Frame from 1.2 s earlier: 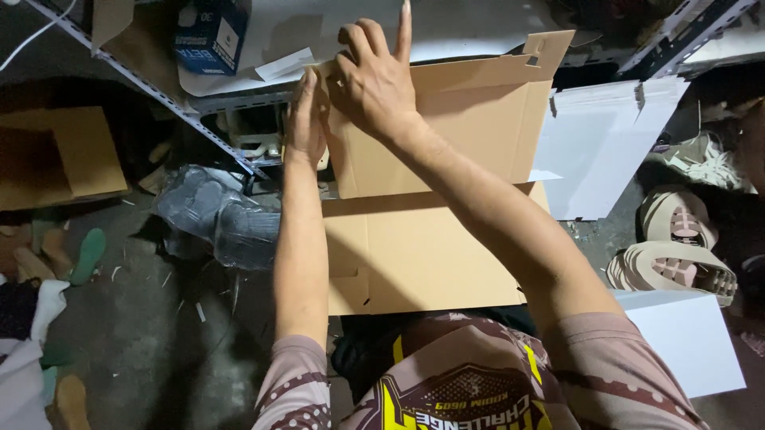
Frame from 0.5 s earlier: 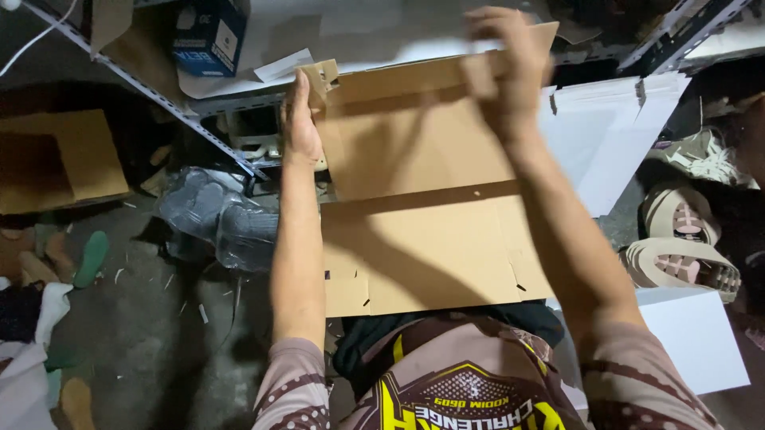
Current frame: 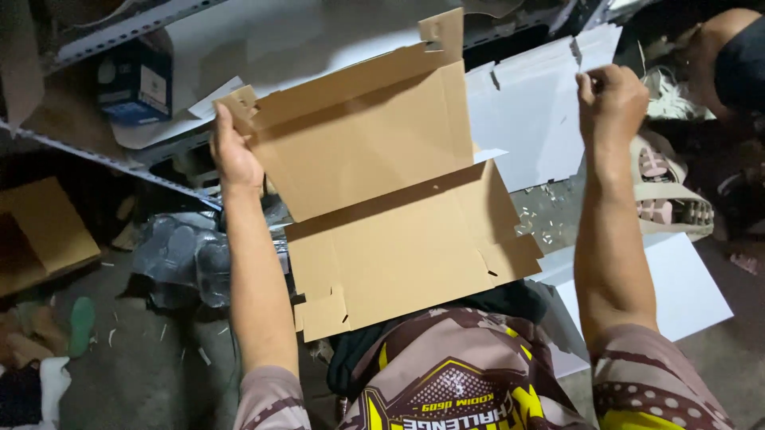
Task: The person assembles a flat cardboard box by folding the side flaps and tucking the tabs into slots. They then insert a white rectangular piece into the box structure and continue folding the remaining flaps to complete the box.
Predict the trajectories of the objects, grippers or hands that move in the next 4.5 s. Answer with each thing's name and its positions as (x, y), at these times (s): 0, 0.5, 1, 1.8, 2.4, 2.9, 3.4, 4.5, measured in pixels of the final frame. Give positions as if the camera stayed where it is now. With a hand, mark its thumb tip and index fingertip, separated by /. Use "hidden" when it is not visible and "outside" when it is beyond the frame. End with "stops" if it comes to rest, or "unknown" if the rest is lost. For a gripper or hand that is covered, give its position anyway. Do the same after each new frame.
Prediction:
brown die-cut cardboard box blank: (382, 195) (387, 197) (391, 197) (408, 192) (385, 196) (375, 193) (367, 191) (379, 184)
left hand: (218, 110)/(238, 100) (210, 114)/(226, 94) (424, 82)/(430, 81) (427, 52)/(436, 32) (248, 157)/(249, 157) (271, 192)/(241, 184) (288, 164)/(288, 154) (287, 159)/(286, 151)
right hand: (582, 71)/(585, 78) (435, 17)/(440, 43) (440, 18)/(439, 44) (443, 19)/(454, 49) (451, 32)/(444, 46) unknown

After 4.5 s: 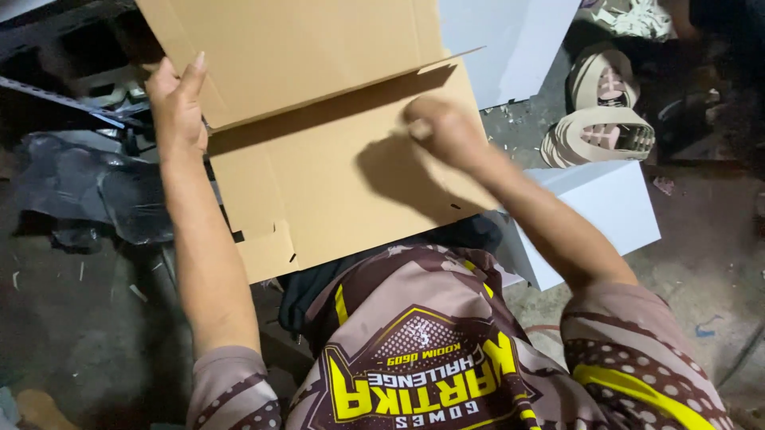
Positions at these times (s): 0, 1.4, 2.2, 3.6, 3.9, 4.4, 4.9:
brown die-cut cardboard box blank: (335, 99) (335, 93) (326, 102) (330, 110) (324, 103) stops
left hand: (202, 57)/(198, 44) (192, 36)/(192, 24) (197, 41)/(197, 39) (429, 66)/(414, 102) (424, 64)/(396, 95) (423, 66)/(399, 95) (425, 68)/(407, 90)
right hand: (419, 133)/(407, 124) (440, 60)/(453, 72) (419, 87)/(432, 111) (427, 95)/(434, 112) (484, 187)/(473, 172) (496, 213)/(487, 203) (463, 124)/(462, 115)

